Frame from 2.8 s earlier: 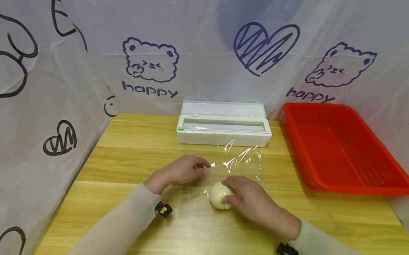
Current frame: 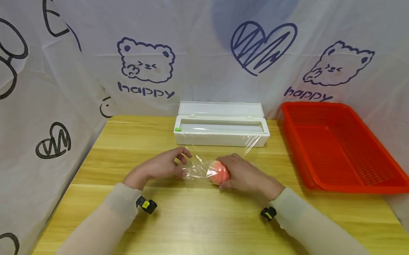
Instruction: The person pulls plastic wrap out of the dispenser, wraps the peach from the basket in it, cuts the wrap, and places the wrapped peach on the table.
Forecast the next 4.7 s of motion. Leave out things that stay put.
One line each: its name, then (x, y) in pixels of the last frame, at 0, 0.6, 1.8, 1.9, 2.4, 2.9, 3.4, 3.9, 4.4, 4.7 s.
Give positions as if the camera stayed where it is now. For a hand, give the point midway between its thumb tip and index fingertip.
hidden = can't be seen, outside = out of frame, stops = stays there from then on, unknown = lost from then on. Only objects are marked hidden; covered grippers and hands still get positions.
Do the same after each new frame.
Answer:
pink and cream peach: (219, 173) (219, 169) (219, 156) stops
clear plastic wrap sheet: (216, 163) (216, 157) (218, 152) (218, 151) (218, 150) (218, 150) (214, 150) (214, 150) (210, 150) (209, 150)
left hand: (188, 164) (205, 159) (219, 154) (219, 154) (219, 151) (191, 145) (193, 153) (184, 159) (182, 159) (177, 147)
right hand: (216, 173) (216, 169) (222, 155) (221, 154) (217, 152) (221, 154) (221, 154) (220, 154) (218, 151) (216, 149)

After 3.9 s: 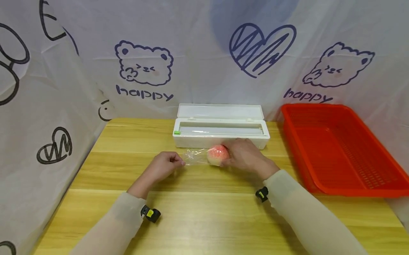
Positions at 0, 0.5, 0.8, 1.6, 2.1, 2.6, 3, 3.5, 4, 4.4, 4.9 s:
clear plastic wrap sheet: (211, 154) (207, 154) (206, 154) (198, 151) stops
left hand: (183, 162) (181, 162) (176, 150) (182, 131) stops
right hand: (220, 157) (218, 154) (215, 152) (203, 139) (185, 129) (175, 133) (177, 132) (180, 133) (191, 134) (206, 134) (229, 135)

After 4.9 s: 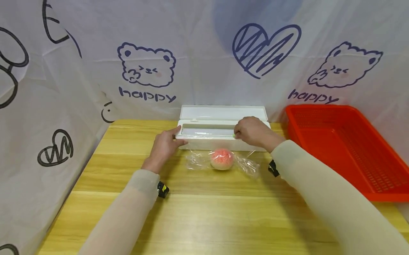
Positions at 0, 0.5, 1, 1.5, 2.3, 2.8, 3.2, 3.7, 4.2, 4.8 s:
pink and cream peach: (222, 159) (222, 159) (222, 159) (222, 159) (219, 165) (221, 176) (218, 188) (225, 186) (225, 182) (218, 174)
clear plastic wrap sheet: (222, 159) (222, 159) (222, 159) (222, 159) (210, 164) (212, 174) (217, 185) (231, 188) (232, 183) (212, 176)
left hand: (183, 133) (184, 133) (183, 133) (184, 133) (183, 132) (181, 136) (185, 140) (220, 182) (222, 178) (218, 170)
right hand: (233, 137) (249, 137) (263, 137) (244, 135) (219, 164) (219, 173) (216, 182) (219, 183) (220, 162) (219, 169)

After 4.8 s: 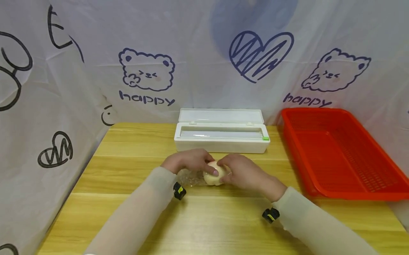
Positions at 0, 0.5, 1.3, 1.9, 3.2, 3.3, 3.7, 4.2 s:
clear plastic wrap sheet: (210, 176) (211, 173) (213, 175) (211, 177) (217, 168) (218, 168) (221, 167) (227, 171)
left hand: (216, 171) (216, 162) (214, 173) (216, 168) (215, 165) (215, 167) (217, 169) (218, 176)
right hand: (217, 170) (215, 167) (215, 169) (213, 165) (225, 159) (225, 159) (224, 159) (228, 150)

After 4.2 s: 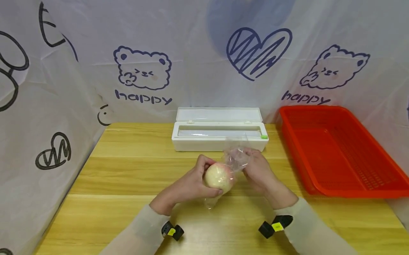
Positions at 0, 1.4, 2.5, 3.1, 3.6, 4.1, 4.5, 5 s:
pink and cream peach: (219, 178) (211, 182) (205, 174) (213, 178) (208, 168) (209, 166) (208, 164) (202, 159)
clear plastic wrap sheet: (225, 171) (218, 176) (209, 169) (216, 172) (208, 175) (207, 177) (206, 174) (202, 170)
left hand: (217, 175) (209, 179) (203, 171) (212, 174) (208, 166) (206, 163) (205, 160) (203, 156)
right hand: (226, 149) (234, 143) (232, 144) (218, 146) (215, 157) (205, 170) (205, 170) (214, 161)

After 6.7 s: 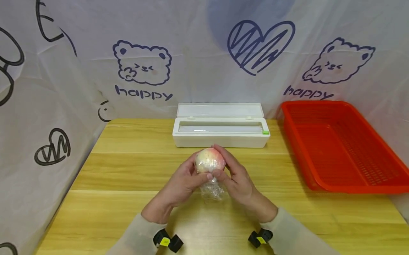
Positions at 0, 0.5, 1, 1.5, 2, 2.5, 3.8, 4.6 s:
pink and cream peach: (210, 163) (213, 165) (211, 164) (210, 163) (211, 163) (210, 166) (195, 150) (191, 150)
clear plastic wrap sheet: (212, 174) (213, 174) (211, 171) (211, 170) (211, 164) (211, 168) (204, 157) (204, 157)
left hand: (211, 161) (207, 153) (202, 149) (206, 151) (200, 147) (204, 152) (193, 144) (188, 143)
right hand: (212, 155) (213, 159) (210, 162) (208, 161) (209, 160) (206, 164) (222, 153) (221, 161)

